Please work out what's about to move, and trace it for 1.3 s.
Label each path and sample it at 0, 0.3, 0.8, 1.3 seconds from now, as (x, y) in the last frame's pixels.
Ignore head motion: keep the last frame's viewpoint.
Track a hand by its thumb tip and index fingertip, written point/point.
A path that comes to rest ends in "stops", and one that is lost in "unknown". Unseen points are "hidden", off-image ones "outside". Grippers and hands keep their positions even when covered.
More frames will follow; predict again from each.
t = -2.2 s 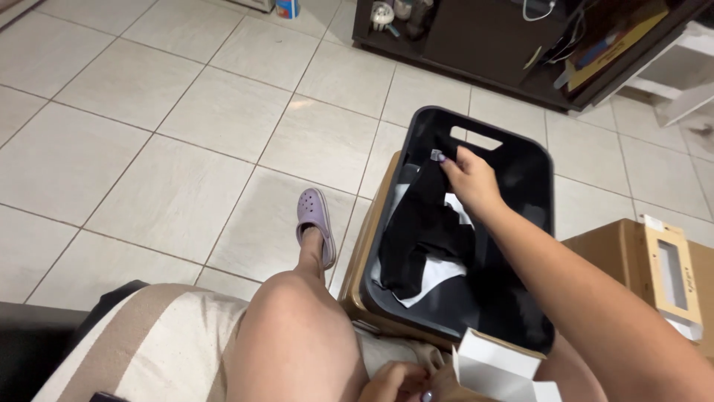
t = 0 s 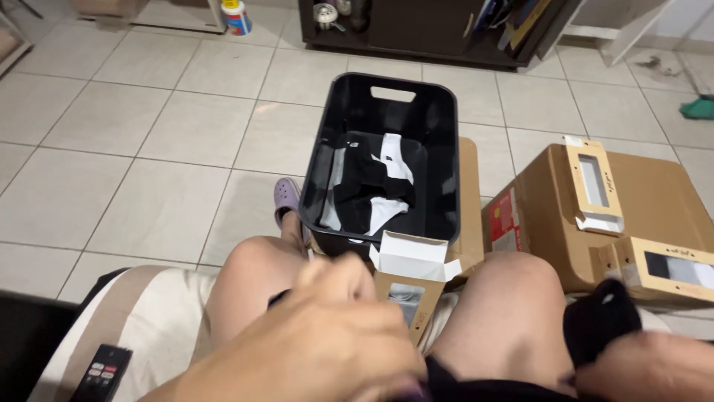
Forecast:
black underwear: (513, 389) (485, 346) (495, 334) (466, 367)
left hand: (408, 381)/(411, 383) (379, 368)/(388, 354) outside/(441, 397) (441, 386)/(439, 373)

